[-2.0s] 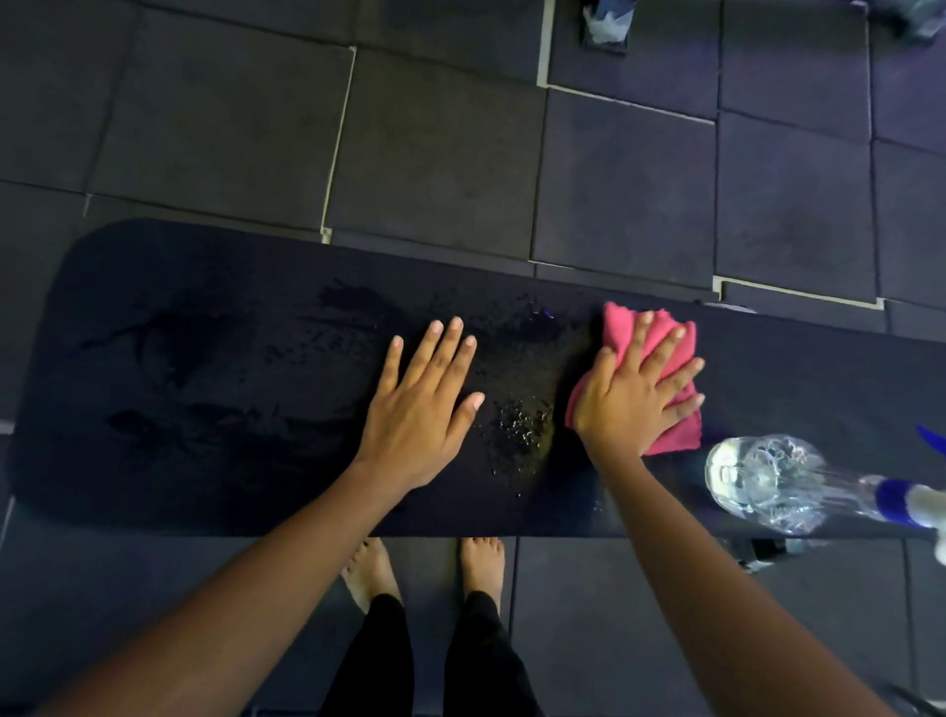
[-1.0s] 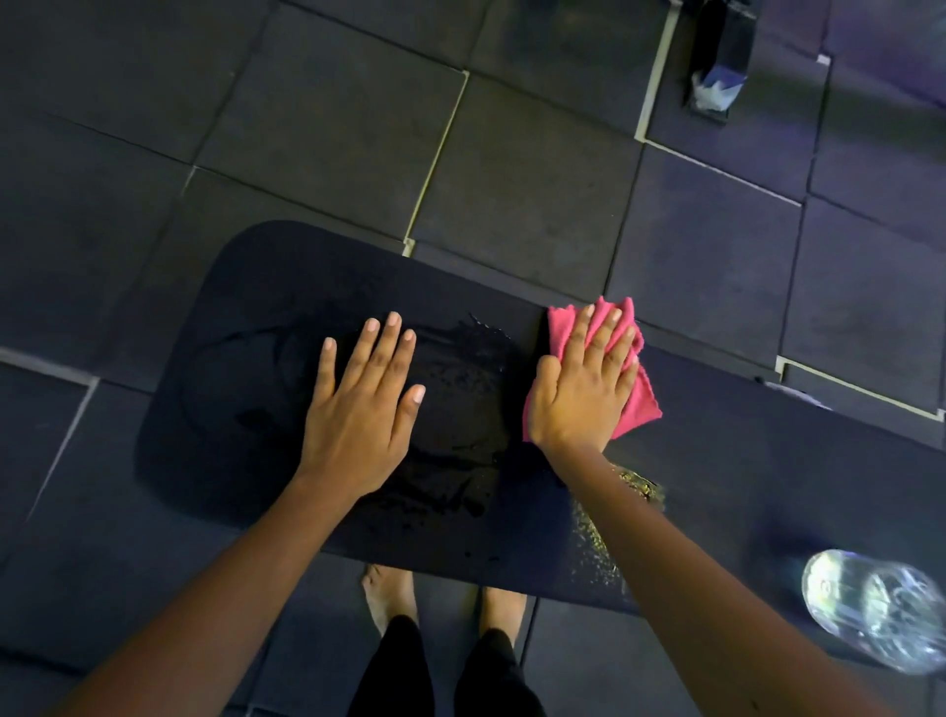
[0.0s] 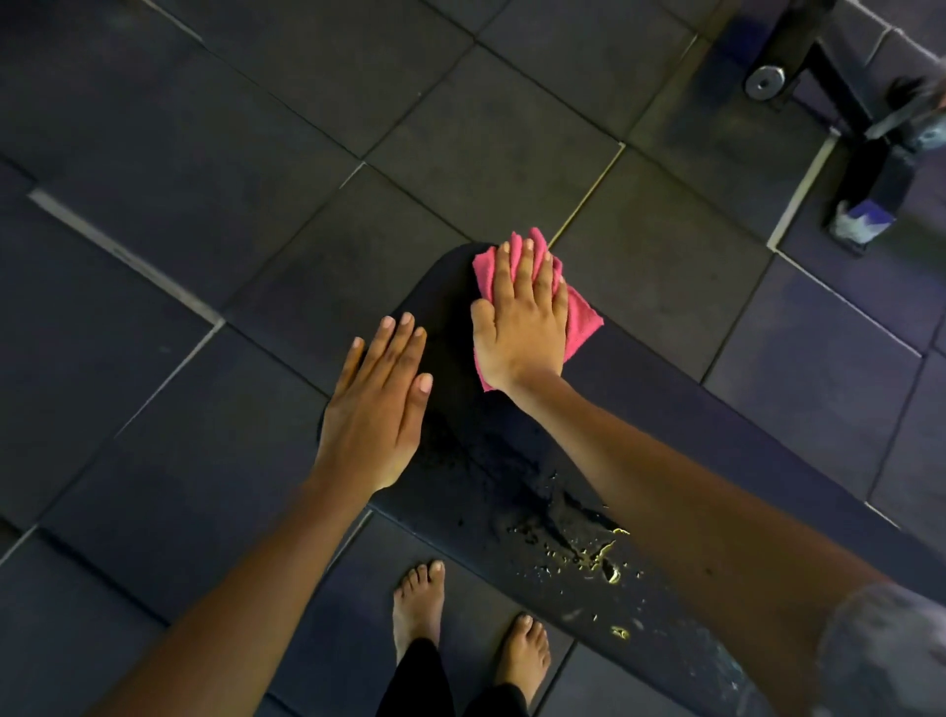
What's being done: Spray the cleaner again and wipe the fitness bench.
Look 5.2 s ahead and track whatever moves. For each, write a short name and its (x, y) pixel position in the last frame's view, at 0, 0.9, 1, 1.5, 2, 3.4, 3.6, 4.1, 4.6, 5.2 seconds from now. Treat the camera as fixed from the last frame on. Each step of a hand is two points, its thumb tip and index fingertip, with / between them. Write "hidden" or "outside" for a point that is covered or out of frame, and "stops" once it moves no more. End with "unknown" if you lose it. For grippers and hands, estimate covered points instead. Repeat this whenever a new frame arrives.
pink towel: (532, 306) (395, 441) (404, 468) (543, 597) (554, 401) (627, 535) (683, 572) (689, 579) (873, 676) (769, 574)
left hand: (423, 375)/(417, 329) (269, 384)/(328, 369) (275, 393)/(328, 376) (448, 477)/(436, 415) (469, 481)/(446, 422) (547, 538)/(530, 472) (547, 544)/(530, 474) (575, 567)/(554, 493) (642, 631)/(638, 559) (640, 630)/(636, 557)
right hand: (487, 297)/(515, 243) (377, 503)/(339, 458) (393, 528)/(345, 500) (516, 584)/(487, 614) (530, 409)/(503, 352) (582, 556)/(595, 478) (641, 590)/(683, 522) (638, 620)/(664, 541) (856, 663)/(888, 606) (716, 567)/(752, 499)

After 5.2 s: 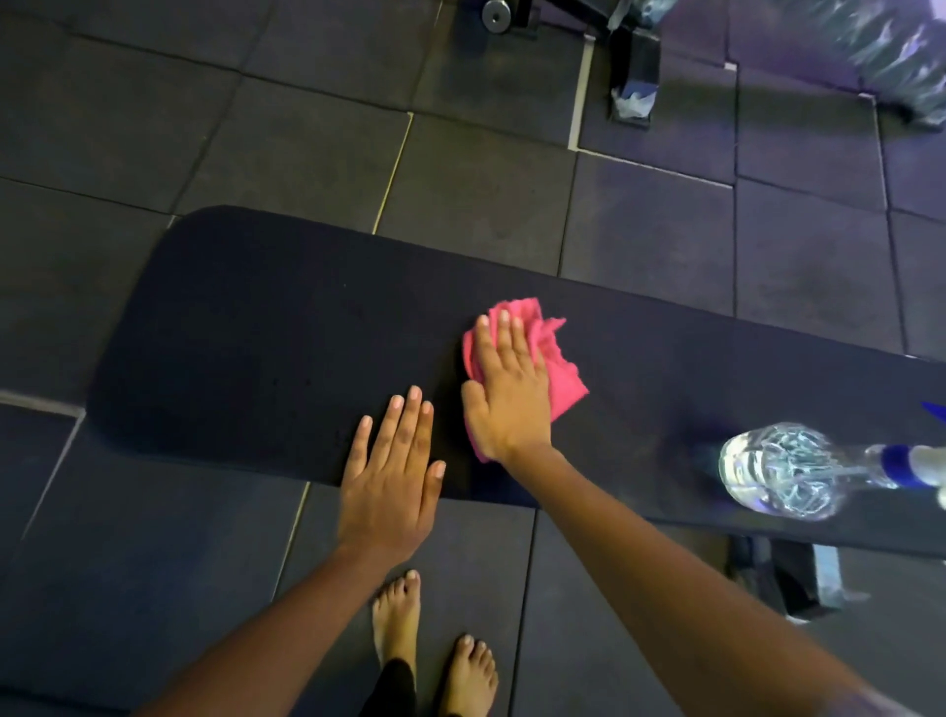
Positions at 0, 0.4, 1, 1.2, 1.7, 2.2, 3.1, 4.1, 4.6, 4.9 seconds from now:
pink towel: (523, 367) (591, 426) (624, 429) (582, 421) (656, 424) (563, 468) (339, 430) (289, 380) (361, 422) (451, 370)
left hand: (434, 458)/(418, 404) (433, 458)/(418, 404) (435, 456)/(418, 404) (434, 455)/(419, 405) (443, 451)/(424, 404) (426, 471)/(418, 426) (254, 425)/(255, 393) (187, 430)/(204, 396) (239, 424)/(250, 385) (332, 442)/(341, 397)
right hand: (475, 379)/(491, 315) (572, 446)/(576, 380) (637, 437)/(630, 379) (567, 443)/(553, 380) (628, 433)/(651, 361) (529, 497)/(535, 409) (328, 456)/(311, 379) (314, 394)/(256, 337) (376, 472)/(300, 426) (481, 399)/(433, 336)

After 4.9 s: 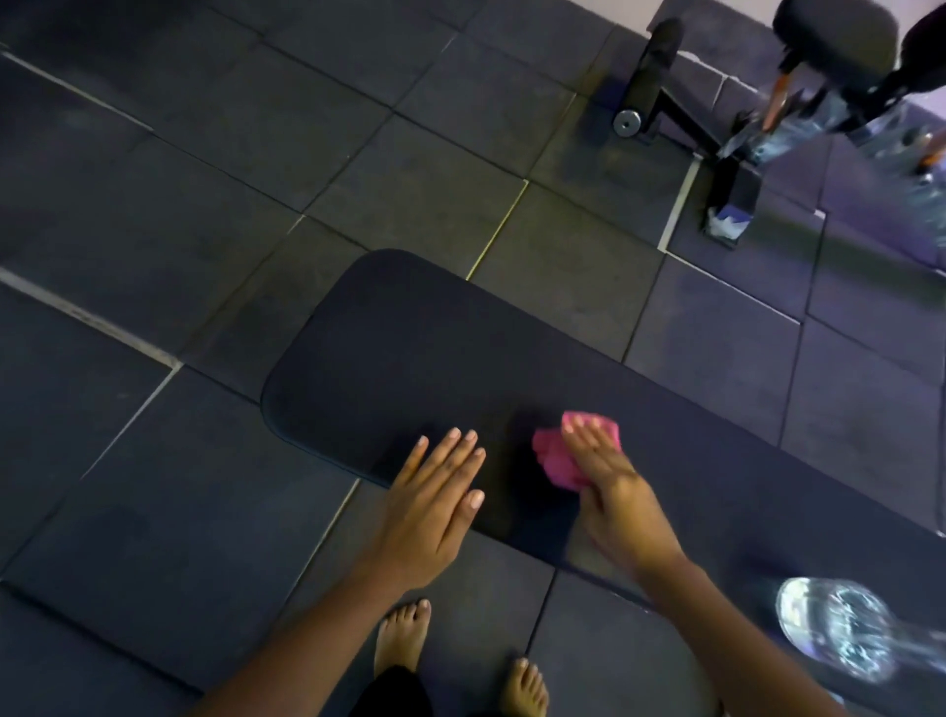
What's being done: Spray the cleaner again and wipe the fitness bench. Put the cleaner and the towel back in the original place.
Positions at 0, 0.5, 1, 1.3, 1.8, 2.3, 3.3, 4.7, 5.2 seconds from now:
pink towel: (576, 451) (657, 593) (751, 633) (790, 690) outside (871, 660) (788, 652) outside hidden
clear spray bottle: (872, 636) (872, 636) (872, 636) (872, 636) (850, 618) (785, 567) (739, 553) outside hidden
left hand: (476, 488)/(481, 448) (605, 581)/(599, 533) (750, 605)/(739, 553) (858, 649)/(856, 572) (897, 666)/(903, 605) (847, 620)/(833, 565) (789, 600)/(782, 543) outside unknown
right hand: (595, 483)/(569, 419) (670, 638)/(625, 562) (738, 698)/(732, 602) outside/(772, 651) outside/(894, 711) (865, 698)/(874, 629) (766, 680)/(744, 606) outside unknown

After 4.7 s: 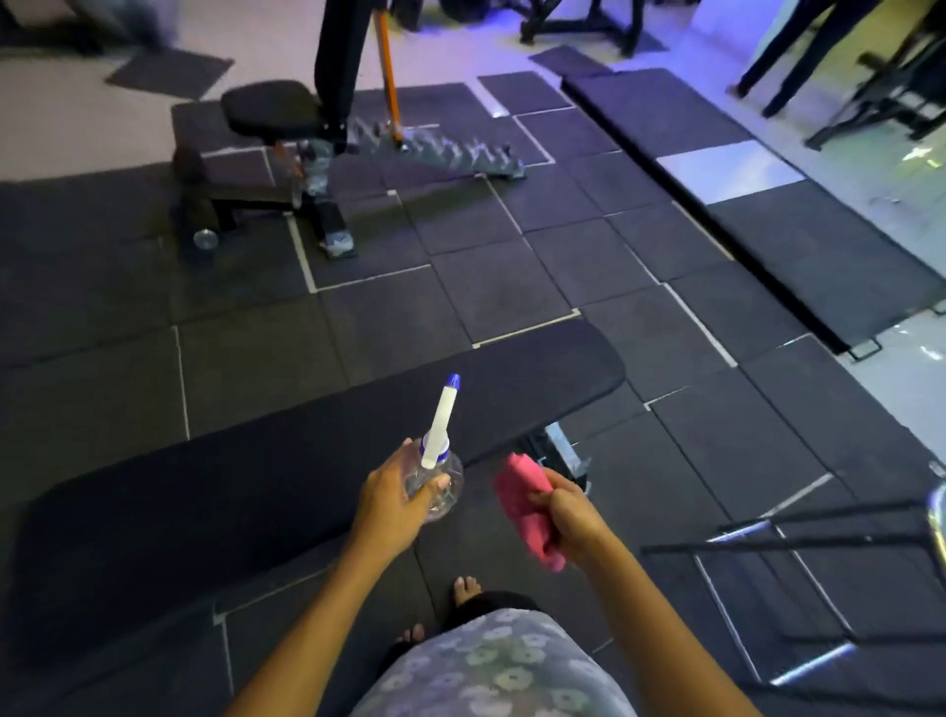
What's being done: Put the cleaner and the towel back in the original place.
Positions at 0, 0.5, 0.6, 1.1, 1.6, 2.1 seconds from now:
pink towel: (529, 507) (771, 623) (850, 652) outside outside outside
clear spray bottle: (435, 467) (723, 548) (801, 564) outside outside outside
left hand: (443, 481)/(439, 445) (730, 566)/(732, 530) (812, 583)/(809, 554) outside outside outside
right hand: (532, 502)/(516, 473) (791, 645)/(770, 593) (875, 678)/(845, 617) outside outside outside

